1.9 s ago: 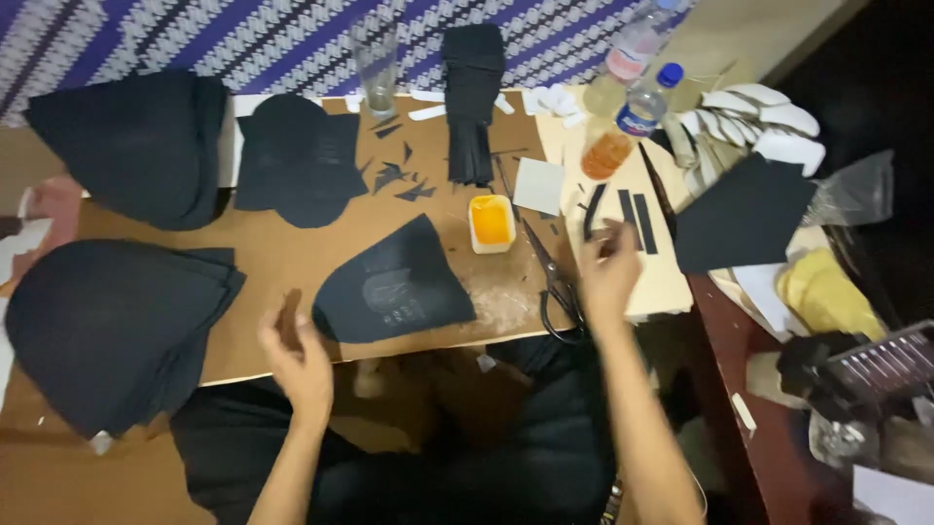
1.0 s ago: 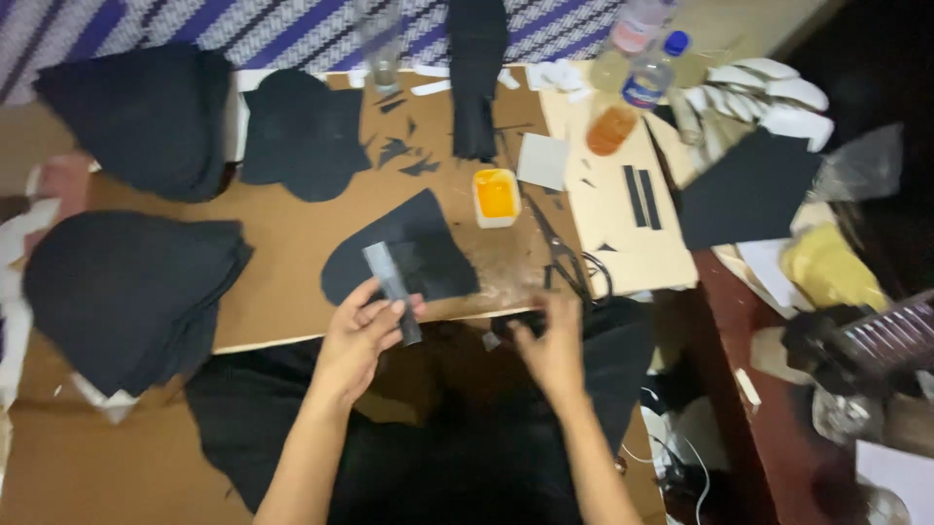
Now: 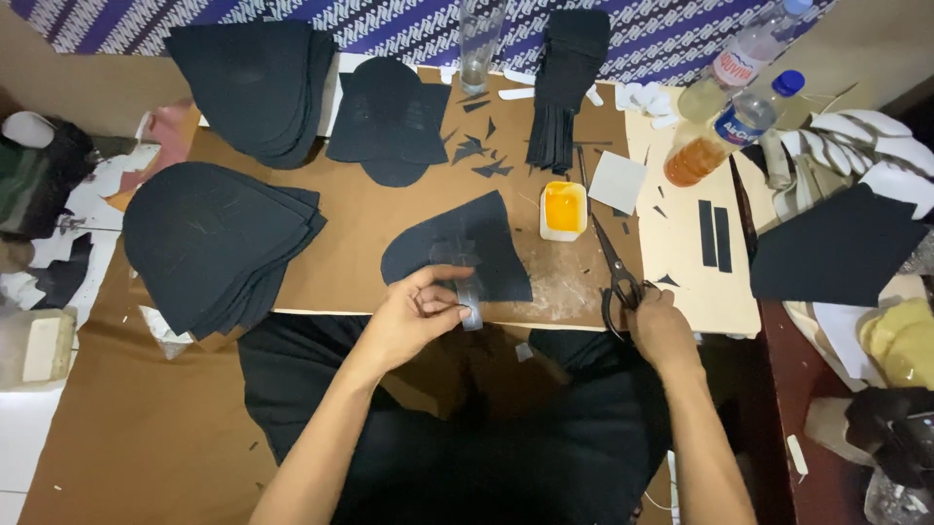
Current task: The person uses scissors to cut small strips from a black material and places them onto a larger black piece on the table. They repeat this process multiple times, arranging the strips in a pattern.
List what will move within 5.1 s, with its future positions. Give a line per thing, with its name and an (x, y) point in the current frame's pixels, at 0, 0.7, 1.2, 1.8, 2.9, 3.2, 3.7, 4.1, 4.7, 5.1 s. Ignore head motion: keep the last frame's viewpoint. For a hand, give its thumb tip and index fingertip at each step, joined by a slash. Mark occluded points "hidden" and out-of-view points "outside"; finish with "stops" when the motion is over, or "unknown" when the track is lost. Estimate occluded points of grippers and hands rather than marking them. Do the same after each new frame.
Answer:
black scissors: (619, 279) (562, 364) (496, 361) (496, 356) (498, 358) (498, 356) (497, 358) (501, 356) (502, 358) (491, 362)
glossy black strip: (466, 283) (480, 253) (489, 264) (489, 270) (492, 272) (490, 269) (488, 258) (493, 262) (493, 264) (482, 250)
left hand: (467, 314)/(467, 270) (483, 282)/(485, 248) (484, 296)/(494, 253) (486, 301)/(497, 262) (488, 304)/(498, 262) (488, 304)/(496, 255) (488, 295)/(494, 256) (493, 302)/(501, 258) (493, 302)/(499, 259) (483, 281)/(487, 243)
right hand: (632, 318)/(652, 307) (546, 379)/(536, 387) (484, 391)/(475, 383) (488, 382)/(476, 383) (485, 382)/(478, 399) (483, 385)/(479, 400) (484, 384)/(480, 400) (489, 383)/(480, 395) (486, 383)/(482, 400) (493, 391)/(474, 402)

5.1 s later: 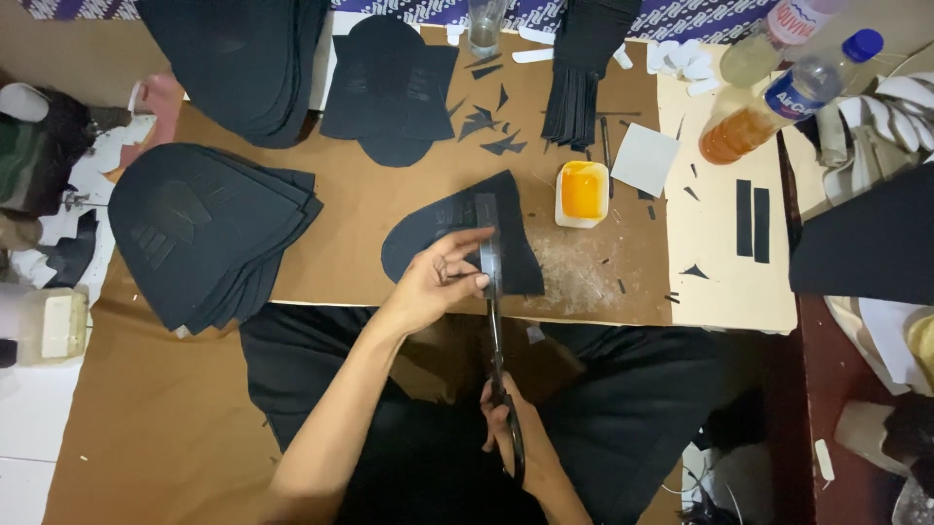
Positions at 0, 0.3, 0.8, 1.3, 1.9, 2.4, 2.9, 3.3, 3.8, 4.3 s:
black scissors: (496, 367) (504, 362) (508, 357) (508, 359) (508, 352) (504, 349) (511, 345) stops
glossy black strip: (487, 245) (496, 256) (501, 264) (503, 264) (504, 258) (499, 250) (508, 258) stops
left hand: (488, 280)/(494, 236) (493, 289)/(504, 244) (501, 303)/(508, 247) (501, 305)/(509, 246) (501, 280)/(510, 233) (498, 269)/(504, 223) (505, 281)/(512, 230) (507, 279)/(515, 225) (506, 261)/(512, 218) (503, 263)/(509, 218)
right hand: (497, 400)/(479, 402) (503, 396)/(484, 393) (497, 384)/(487, 389) (493, 384)/(487, 395) (489, 379)/(491, 393) (497, 378)/(487, 391) (497, 365)/(489, 374) (496, 363)/(494, 379) (493, 363)/(493, 379) (501, 366)/(495, 380)

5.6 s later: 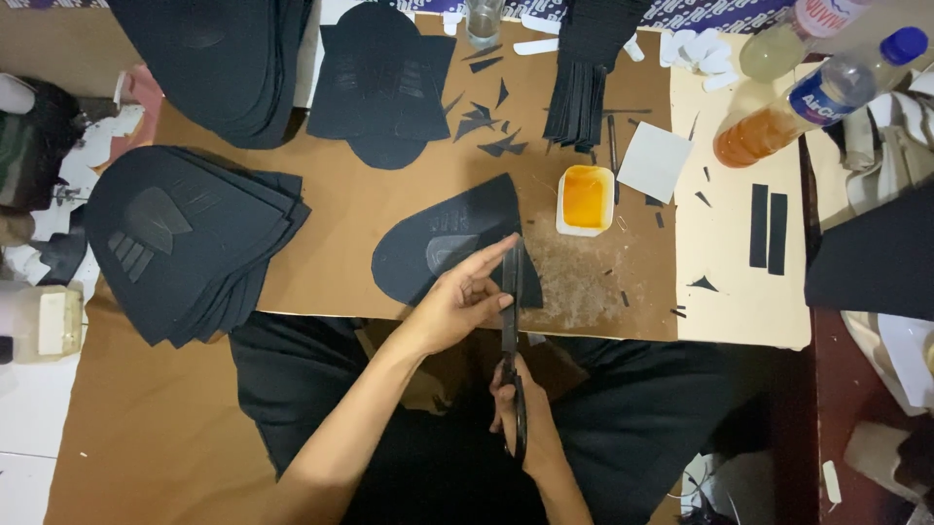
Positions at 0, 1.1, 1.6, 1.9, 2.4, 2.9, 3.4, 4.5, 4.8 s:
black scissors: (512, 357) (516, 348) (514, 350) (514, 350) (515, 347) (519, 334) (522, 330) (528, 289) (635, 302)
glossy black strip: (511, 293) (515, 285) (512, 286) (512, 287) (512, 289) (511, 293) (512, 290) (488, 253) (451, 240)
left hand: (509, 302)/(515, 238) (515, 292)/(523, 228) (510, 260)/(515, 236) (508, 263)/(516, 236) (508, 262)/(513, 235) (512, 275)/(516, 246) (514, 271)/(514, 243) (487, 241)/(484, 211) (441, 241)/(434, 248)
right hand: (505, 387)/(486, 384) (497, 370)/(500, 385) (490, 370)/(501, 387) (495, 367)/(495, 380) (503, 370)/(493, 375) (505, 359)/(493, 369) (506, 344)/(493, 343) (511, 309)/(507, 321) (617, 322)/(631, 307)

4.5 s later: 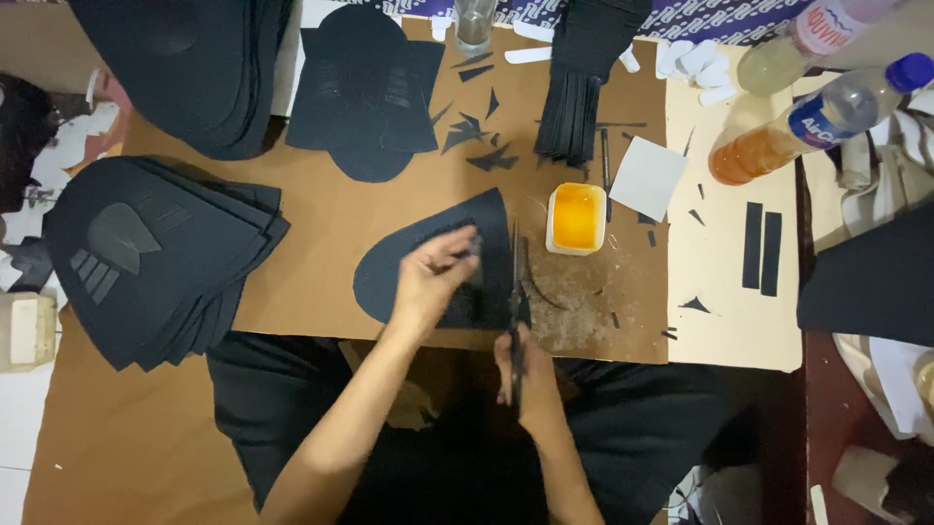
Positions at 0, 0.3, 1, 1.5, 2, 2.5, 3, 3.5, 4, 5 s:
black scissors: (517, 314) (626, 327) (670, 287) (671, 295) (671, 295) (671, 295) (671, 295) (670, 285) (688, 305) (550, 397)
glossy black strip: (476, 274) (437, 261) (452, 335) (434, 330) (462, 333) (479, 334) (473, 327) (475, 314) (466, 298) (531, 308)
thin black offcut strip: (534, 283) (534, 283) (534, 283) (534, 283) (591, 283) (601, 286) stops
left hand: (474, 262)/(472, 230) (427, 262)/(419, 269) (462, 322)/(465, 315) (430, 310)/(447, 319) (451, 319)/(467, 311) (456, 313)/(467, 325) (470, 325)/(475, 295) (462, 331)/(476, 314) (459, 316)/(469, 306) (526, 309)/(524, 319)
right hand: (498, 333)/(495, 343) (607, 345)/(622, 329) (657, 323)/(686, 315) (540, 299)/(548, 290) (639, 303)/(642, 283) (478, 342)/(488, 326) (508, 346)/(515, 336) (660, 324)/(693, 316) (658, 335)/(671, 331) (548, 414)/(533, 426)

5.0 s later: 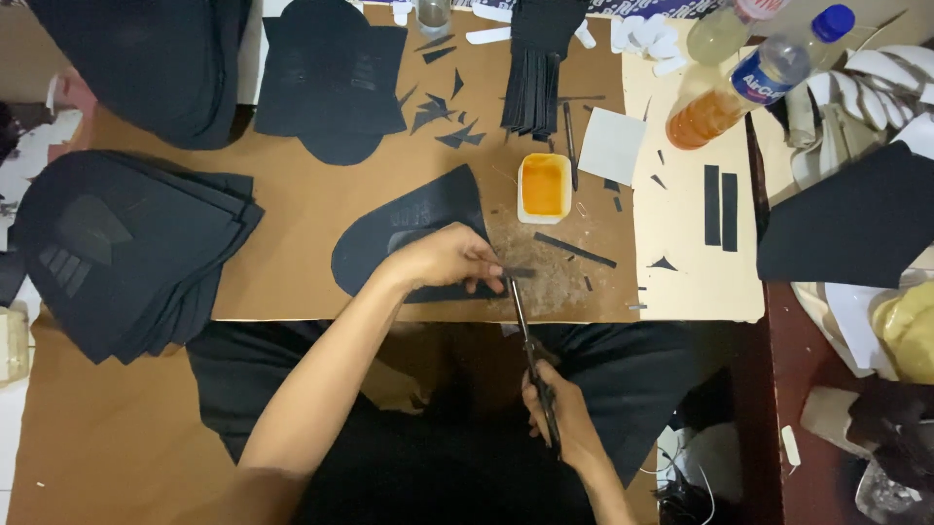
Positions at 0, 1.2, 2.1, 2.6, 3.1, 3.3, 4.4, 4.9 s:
black scissors: (530, 354) (555, 338) (565, 337) (571, 272) (564, 268) (571, 261) (501, 346) (502, 342)
glossy black strip: (506, 271) (521, 262) (490, 223) (493, 319) (484, 299) (489, 293) (491, 263) (490, 260)
left hand: (502, 272)/(501, 283) (521, 260)/(518, 276) (487, 218)/(493, 235) (484, 327)/(493, 330) (477, 302)/(480, 295) (485, 295)/(489, 291) (481, 263)/(486, 267) (482, 260)/(487, 265)
right hand: (530, 374)/(517, 388) (549, 357)/(551, 380) (558, 359)/(555, 376) (505, 313)/(528, 306) (509, 289)/(529, 294) (516, 284)/(536, 288) (489, 373)/(490, 389) (490, 367)/(494, 385)

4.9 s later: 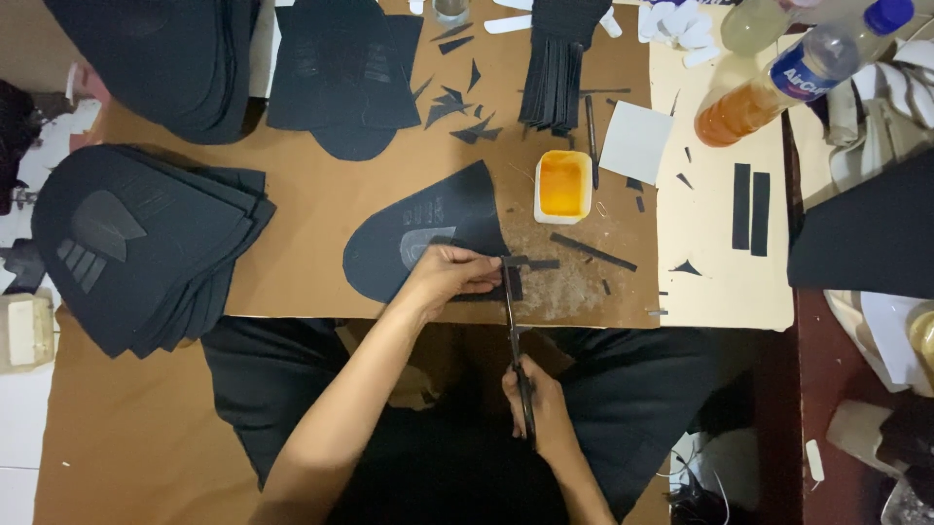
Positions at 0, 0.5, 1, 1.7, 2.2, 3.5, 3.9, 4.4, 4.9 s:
black scissors: (515, 347) (516, 345) (518, 345) (575, 275) (557, 288) (512, 349) (515, 345) (656, 269) (644, 257)
glossy black strip: (505, 261) (504, 258) (486, 262) (490, 314) (472, 306) (488, 271) (443, 252) (434, 280) (431, 350)
left hand: (497, 261)/(502, 266) (498, 258)/(502, 262) (489, 252)/(495, 258) (475, 305)/(487, 318) (468, 296)/(474, 296) (483, 270)/(487, 273) (451, 252)/(452, 264) (420, 281)/(445, 281) (426, 348)/(430, 350)
right hand: (502, 371)/(506, 388) (505, 367)/(502, 387) (502, 365)/(503, 378) (513, 312)/(532, 310) (524, 315)/(526, 330) (503, 376)/(507, 394) (507, 383)/(519, 395) (637, 296)/(676, 293) (644, 293)/(672, 282)

